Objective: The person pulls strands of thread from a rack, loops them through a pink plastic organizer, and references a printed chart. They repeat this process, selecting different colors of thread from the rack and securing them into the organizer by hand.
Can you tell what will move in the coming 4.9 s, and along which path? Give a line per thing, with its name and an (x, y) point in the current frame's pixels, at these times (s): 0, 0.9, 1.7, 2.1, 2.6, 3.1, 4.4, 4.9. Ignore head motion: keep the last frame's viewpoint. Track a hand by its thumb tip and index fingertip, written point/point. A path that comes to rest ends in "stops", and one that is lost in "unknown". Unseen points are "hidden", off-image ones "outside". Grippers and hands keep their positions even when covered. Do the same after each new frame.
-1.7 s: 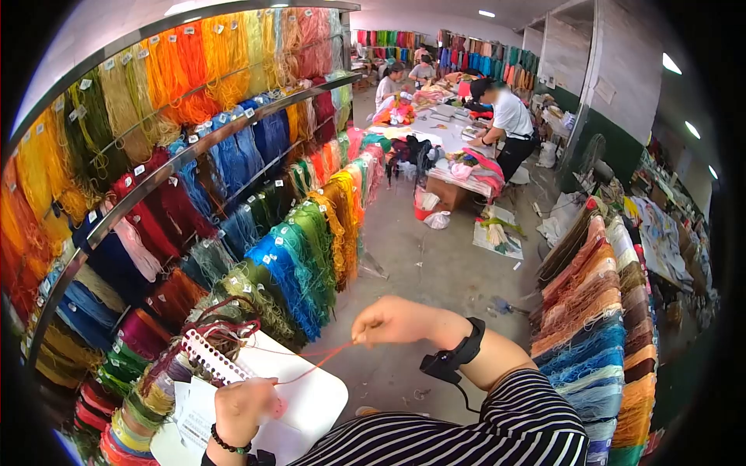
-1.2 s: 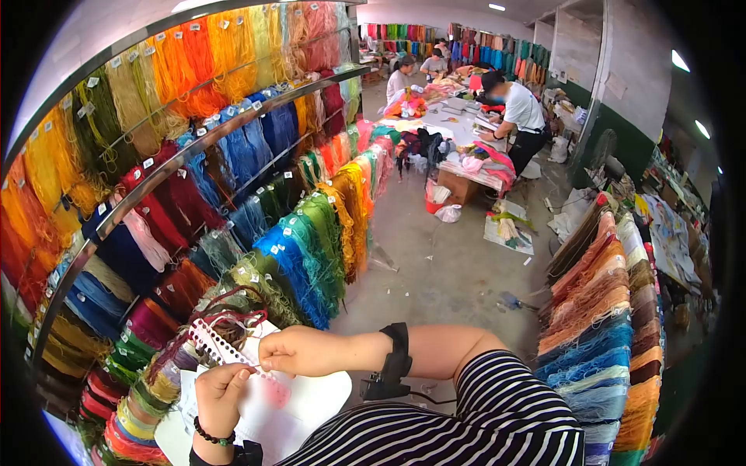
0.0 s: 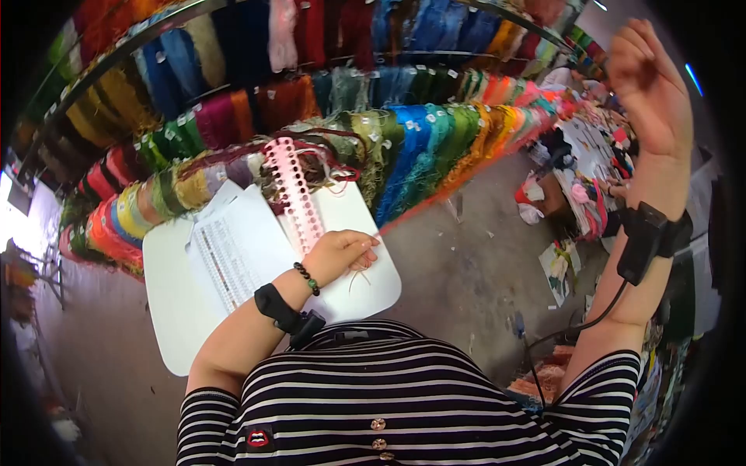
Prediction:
pink plastic thread organizer: (296, 203) (299, 205) (295, 204) (300, 206) (312, 201) stops
red thread strand: (478, 171) (294, 213) (298, 218) (307, 223) (212, 232) (215, 240) stops
left hand: (367, 243)/(376, 246) (282, 216)/(279, 205) (279, 207)/(275, 195) (288, 221)/(283, 202) (101, 261)/(105, 256) (225, 312)/(224, 298) stops

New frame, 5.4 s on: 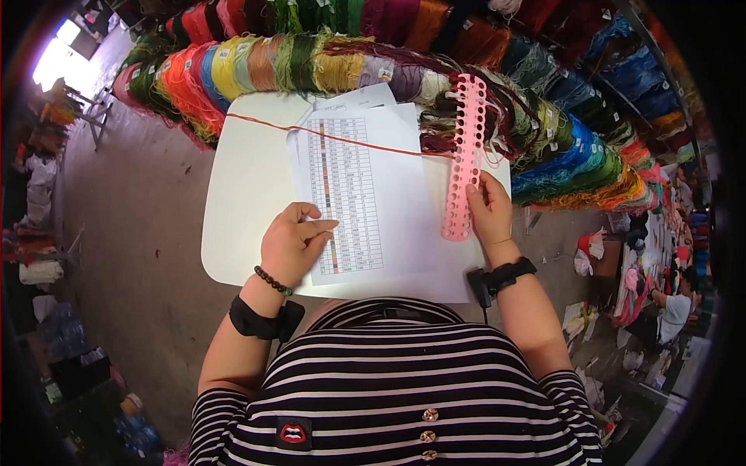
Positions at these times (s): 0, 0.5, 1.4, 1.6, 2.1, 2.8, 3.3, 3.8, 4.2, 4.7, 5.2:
orange thread strand: hidden hidden hidden hidden hidden (461, 41) (464, 40) (492, 43) (569, 157) (512, 163) (434, 174)
right hand: (470, 188)/(476, 172) (470, 187)/(475, 172) (518, 72)/(512, 68) (505, 57)/(503, 51) (483, 37)/(478, 35) (476, 33)/(475, 34) (485, 31)/(481, 32) (514, 41)/(511, 41) (638, 218)/(637, 214) (623, 236)/(620, 231) (465, 175)/(459, 179)

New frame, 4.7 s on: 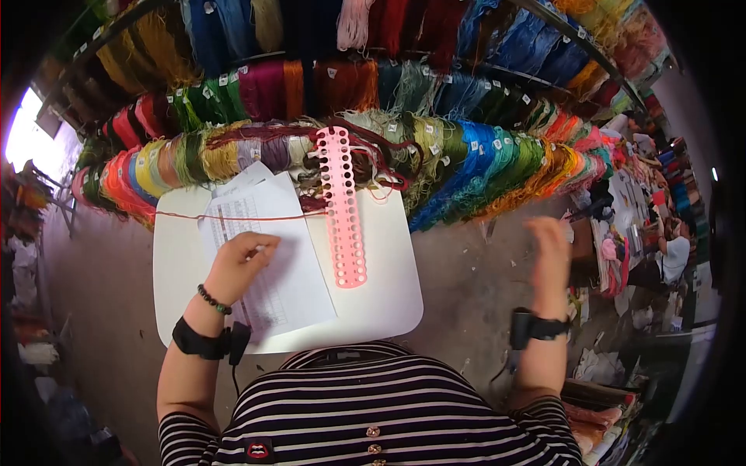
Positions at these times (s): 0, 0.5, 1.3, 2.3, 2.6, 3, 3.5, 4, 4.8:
orange thread strand: (406, 191) (331, 225) (329, 222) (337, 225) (335, 230) (276, 224) (241, 224) stops
left hand: (270, 252)/(274, 244) (322, 225)/(321, 213) (316, 221)/(307, 199) (328, 220)/(329, 196) (342, 237)/(339, 204) (199, 215)/(211, 206) (206, 280)/(198, 269) (222, 279)/(209, 273) (220, 280)/(207, 272)
right hand: (538, 227)/(533, 223) (336, 225)/(337, 229) (342, 215)/(341, 215) (347, 217)/(345, 214) (354, 212)/(359, 205) (347, 218)/(351, 221) (349, 219)/(352, 214) (351, 224)/(354, 214) (296, 106)/(300, 100)

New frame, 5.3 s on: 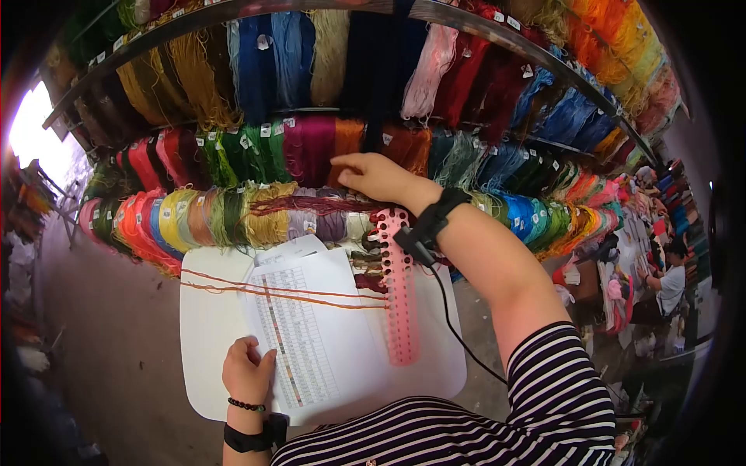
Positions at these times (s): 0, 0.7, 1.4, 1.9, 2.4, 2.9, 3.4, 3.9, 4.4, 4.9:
thin peach thread strand: hidden (361, 127) (558, 292) (386, 317) (382, 305) (380, 297) (406, 302) (355, 305) (291, 329) (291, 329)
left hand: (271, 356)/(255, 347) (269, 355)/(254, 347) (307, 329)/(305, 316) (385, 328)/(382, 321) (389, 317)/(385, 299) (375, 319)/(371, 301) (402, 325)/(401, 301) (312, 312)/(326, 308) (152, 344)/(152, 339) (280, 356)/(283, 351)
right hand: (343, 179)/(337, 172) (360, 127)/(361, 129) (613, 313)/(608, 314) (424, 337)/(419, 331) (403, 312)/(403, 321) (404, 312)/(402, 308) (416, 306)/(412, 300) (409, 310)/(409, 306) (400, 311)/(404, 308) (468, 236)/(468, 237)

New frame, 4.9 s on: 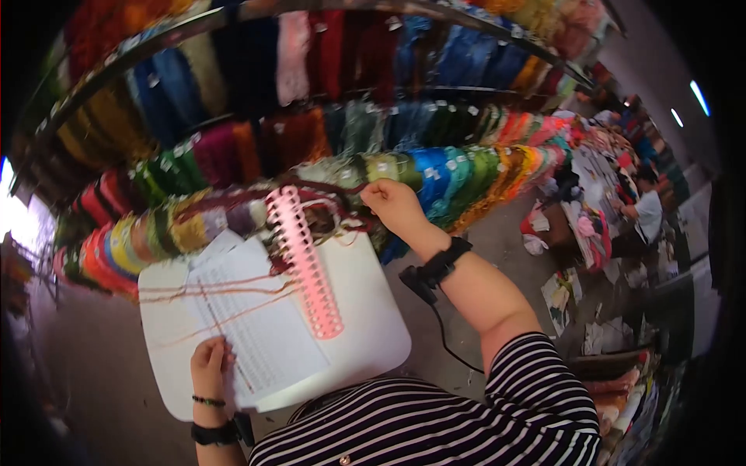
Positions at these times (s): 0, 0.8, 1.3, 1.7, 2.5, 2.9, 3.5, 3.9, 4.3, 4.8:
dark teal thread strand: hidden (395, 122) (370, 137) (392, 115) (429, 86) (487, 263) (332, 289) (308, 296) (306, 291) (316, 289)
left hand: (219, 344)/(223, 341) (225, 341)/(226, 336) (223, 341)/(225, 338) (225, 340)/(227, 337) (226, 342)/(228, 338) (227, 316)/(230, 311) (295, 299)/(297, 301) (305, 300)/(297, 283) (307, 298)/(298, 276) (306, 294)/(301, 277)
right hand: (364, 196)/(367, 197) (399, 121)/(397, 119) (371, 145)/(371, 145) (394, 117)/(394, 118) (461, 86)/(456, 82) (509, 267)/(509, 268) (361, 288)/(353, 283) (318, 293)/(318, 299) (317, 291)/(321, 294) (321, 290)/(317, 287)

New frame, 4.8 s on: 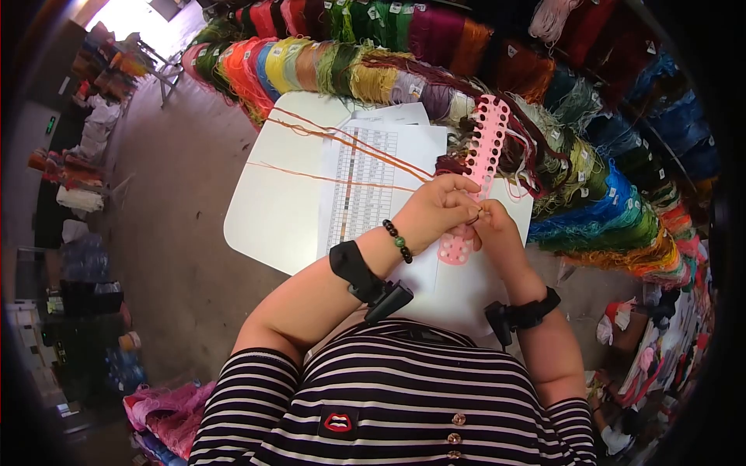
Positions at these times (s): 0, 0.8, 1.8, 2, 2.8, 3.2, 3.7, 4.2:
pink plastic thread organizer: (479, 175) (478, 186) (490, 187) stops
dark teal thread strand: (478, 213) (457, 219) (365, 196) (365, 196) (365, 196) (365, 196) hidden hidden
left hand: (471, 210)/(475, 192) (446, 220)/(452, 188) (241, 195)/(245, 186) (276, 210)/(279, 193) (595, 238)/(586, 223) (688, 186)/(681, 177) (667, 186)/(662, 184) (662, 202)/(659, 195)
right hand: (474, 218)/(472, 213) (474, 219)/(477, 224) (538, 248)/(536, 248) (575, 256)/(571, 252) (667, 221)/(666, 214) (662, 191)/(660, 187) (659, 191)/(656, 189) (673, 196)/(673, 190)

